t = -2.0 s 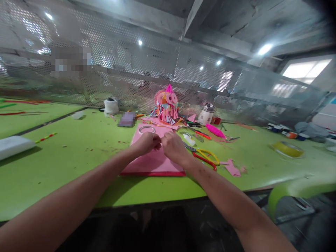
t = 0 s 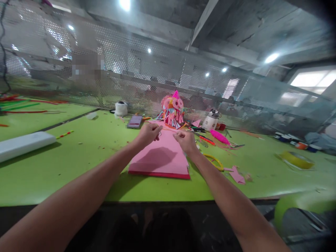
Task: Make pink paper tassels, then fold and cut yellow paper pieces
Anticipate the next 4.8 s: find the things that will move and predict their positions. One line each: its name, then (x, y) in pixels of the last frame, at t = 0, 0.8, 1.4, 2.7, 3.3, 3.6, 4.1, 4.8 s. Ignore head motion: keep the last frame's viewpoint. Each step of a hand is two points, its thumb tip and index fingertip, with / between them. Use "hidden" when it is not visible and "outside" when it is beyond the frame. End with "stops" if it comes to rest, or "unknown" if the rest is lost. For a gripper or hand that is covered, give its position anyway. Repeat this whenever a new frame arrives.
stack of colored paper with pink top sheet: (161, 153) (156, 154) (158, 145) (160, 145) (160, 150) (159, 151) (159, 151) (160, 146)
left hand: (163, 127)/(158, 136) (160, 145)/(160, 147) unknown
right hand: (173, 135)/(174, 137) (170, 174)/(166, 167) (173, 144)/(173, 147) (183, 155)/(184, 152) (185, 156)/(185, 154) (180, 166)/(172, 152) (176, 164)/(171, 158) (174, 150)/(174, 153)

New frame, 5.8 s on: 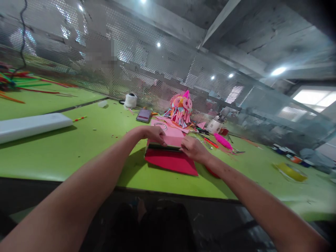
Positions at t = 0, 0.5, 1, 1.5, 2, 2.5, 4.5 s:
right hand: (180, 148)/(182, 149) (180, 147)/(183, 150) (180, 153)/(177, 153) (179, 154)/(178, 157) (180, 152)/(177, 152) (172, 147)/(172, 151) (174, 148)/(173, 152)

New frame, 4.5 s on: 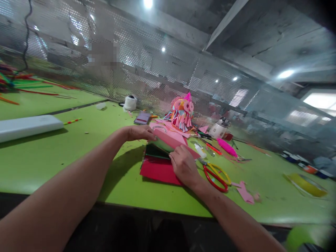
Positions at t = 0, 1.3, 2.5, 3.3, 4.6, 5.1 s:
right hand: (172, 155)/(171, 160) (163, 159)/(162, 162) (168, 155)/(166, 158) (165, 158)/(166, 161) (170, 151)/(170, 157) (171, 151)/(168, 145)

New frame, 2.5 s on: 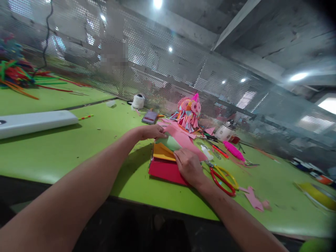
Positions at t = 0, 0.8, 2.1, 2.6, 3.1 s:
right hand: (176, 155)/(174, 158) (173, 157)/(173, 160) (178, 151)/(177, 157) (179, 151)/(176, 145) (180, 151)/(175, 144)

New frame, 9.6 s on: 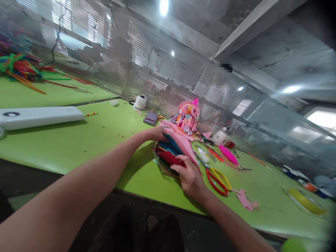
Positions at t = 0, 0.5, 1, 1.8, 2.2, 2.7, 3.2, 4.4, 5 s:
yellow paper sheet: hidden (165, 165) (171, 158) (173, 160) (170, 161) (172, 163) (169, 164) (168, 167) (168, 168)
right hand: (182, 171)/(171, 163) (175, 171)/(172, 173) (180, 162)/(178, 168) (180, 156)/(179, 162) (180, 156)/(177, 161) (178, 160)/(177, 164) (175, 164)/(174, 166) (174, 169)/(172, 171) (174, 171)/(171, 174)

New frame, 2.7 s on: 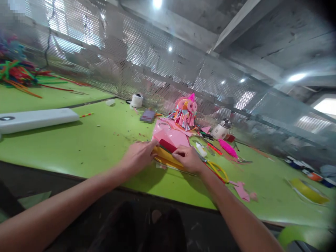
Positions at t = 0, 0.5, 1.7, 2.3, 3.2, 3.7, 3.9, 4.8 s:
yellow paper sheet: (167, 158) (163, 160) (163, 162) (163, 163) (165, 163) (164, 164) (164, 165) (167, 175)
left hand: (153, 152)/(156, 147) (154, 155)/(155, 155) (155, 155)/(155, 158) (156, 157)/(156, 159) (157, 161)/(155, 163) (159, 162)/(157, 164) (160, 163)/(157, 164) (155, 183)/(156, 186)
right hand: (173, 155)/(172, 159) (169, 159)/(168, 162) (168, 164)/(166, 166) (169, 166)/(166, 169) (167, 159)/(168, 163) stops

